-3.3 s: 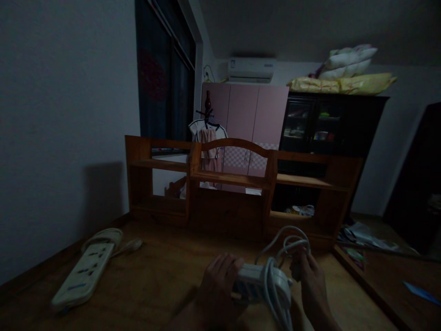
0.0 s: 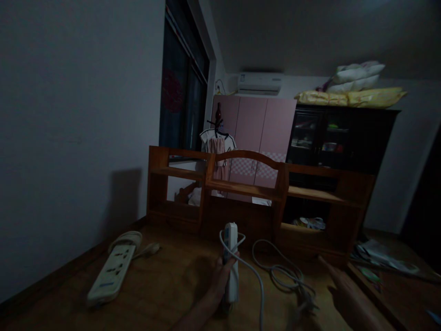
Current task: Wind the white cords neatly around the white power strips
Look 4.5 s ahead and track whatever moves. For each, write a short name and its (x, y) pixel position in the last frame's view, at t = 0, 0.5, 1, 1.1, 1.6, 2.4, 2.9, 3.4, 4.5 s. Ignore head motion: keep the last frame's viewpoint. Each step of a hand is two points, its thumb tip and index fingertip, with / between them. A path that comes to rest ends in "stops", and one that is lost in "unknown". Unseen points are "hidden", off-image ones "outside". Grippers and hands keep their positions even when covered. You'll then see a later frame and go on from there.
white corded power strip with blue sockets: (230, 263) (230, 264) (232, 262) (230, 259) (231, 254) (239, 263) (239, 267) (235, 267) (250, 273)
left hand: (236, 254)/(235, 253) (237, 255)/(234, 252) (235, 254)/(234, 253) (235, 254)/(232, 252) (238, 252)/(231, 248) (239, 257)/(244, 255) (235, 252)/(247, 257) (234, 250)/(246, 258) (251, 272)/(252, 268)

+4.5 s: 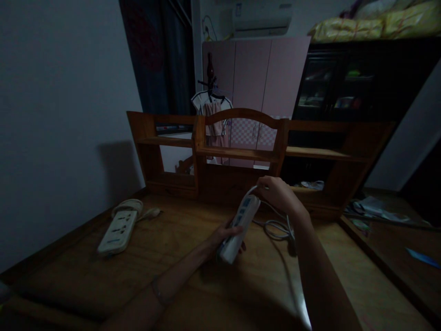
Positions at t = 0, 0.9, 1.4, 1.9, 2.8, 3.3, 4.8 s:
white corded power strip with blue sockets: (240, 227) (244, 232) (237, 238) (238, 239) (238, 239) (223, 218) (225, 213)
left hand: (241, 226)/(243, 223) (232, 222)/(249, 236) (230, 217)/(249, 241) (231, 225)/(248, 247) (235, 225)/(248, 245) (221, 205)/(231, 216) (233, 217)/(214, 198)
right hand: (258, 188)/(257, 191) (258, 190)/(256, 191) (252, 190)/(250, 190) (251, 193)/(248, 194) (249, 201)/(247, 204) (238, 205)/(234, 206) unknown

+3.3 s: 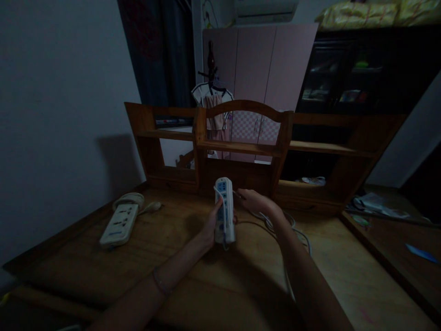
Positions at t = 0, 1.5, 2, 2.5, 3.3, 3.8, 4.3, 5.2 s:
white corded power strip with blue sockets: (225, 212) (226, 207) (216, 206) (228, 206) (238, 212) (240, 212) (231, 207) (225, 217)
left hand: (222, 199)/(233, 210) (234, 211)/(216, 192) (222, 201)/(212, 192) (235, 210)/(220, 191) (241, 224)/(235, 208) (242, 227)/(235, 211) (236, 215)/(229, 207) (229, 203)/(220, 191)

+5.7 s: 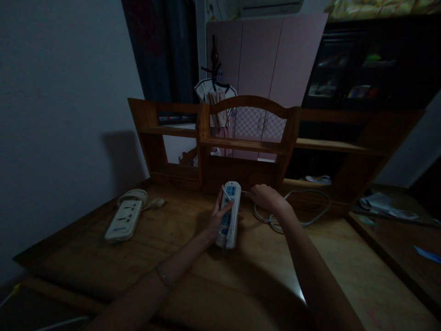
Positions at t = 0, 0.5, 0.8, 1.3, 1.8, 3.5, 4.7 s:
white corded power strip with blue sockets: (229, 216) (230, 220) (229, 220) (226, 216) (221, 208) (214, 204) (249, 228)
left hand: (233, 202)/(224, 190) (235, 204)/(225, 190) (234, 204)/(229, 193) (233, 202)/(222, 189) (232, 197)/(219, 176) (220, 192)/(211, 186) (252, 229)/(252, 214)
right hand: (246, 194)/(253, 199) (251, 192)/(253, 193) (251, 191)/(251, 193) (246, 196)/(247, 197) (238, 200)/(241, 202) (241, 191)/(242, 192) (249, 215)/(248, 209)

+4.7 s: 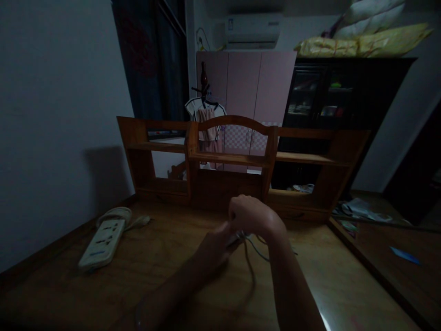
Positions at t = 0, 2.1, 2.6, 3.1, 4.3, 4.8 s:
white corded power strip with blue sockets: (236, 241) (213, 228) (238, 237) (242, 243) (208, 227) (209, 228)
left hand: (239, 241)/(239, 226) (222, 224)/(220, 213) (237, 244)/(236, 228) (240, 254)/(237, 236) (216, 211)/(216, 216) unknown
right hand: (234, 227)/(234, 222) (219, 223)/(216, 222) (228, 232)/(231, 223) (236, 225)/(234, 223) (235, 208)/(235, 208) (238, 210)/(237, 210)

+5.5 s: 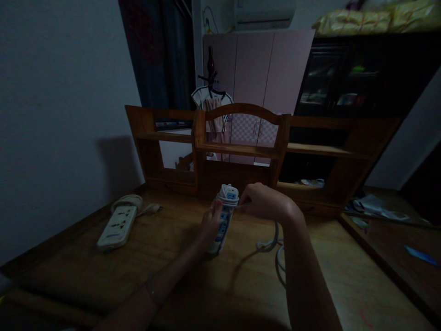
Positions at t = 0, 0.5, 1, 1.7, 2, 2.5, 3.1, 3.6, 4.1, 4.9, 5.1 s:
white corded power strip with blue sockets: (223, 220) (225, 227) (232, 235) (248, 232) (243, 238) (238, 228) (220, 206) (213, 214) (213, 214) (225, 223) (232, 238)
left hand: (222, 201)/(227, 202) (222, 202)/(236, 217) (241, 218)/(243, 214) (253, 246)/(249, 225) (244, 251)/(251, 232) (237, 228)/(235, 204) (231, 208)/(222, 200) unknown
right hand: (241, 210)/(242, 213) (240, 216)/(237, 216) (241, 216)/(239, 214) (242, 223)/(241, 207) (247, 220)/(248, 207) (243, 211)/(246, 209) (238, 196)/(238, 198) (234, 200)/(231, 201) (233, 200)/(230, 200) (224, 201)/(229, 206) (220, 207)/(225, 211)

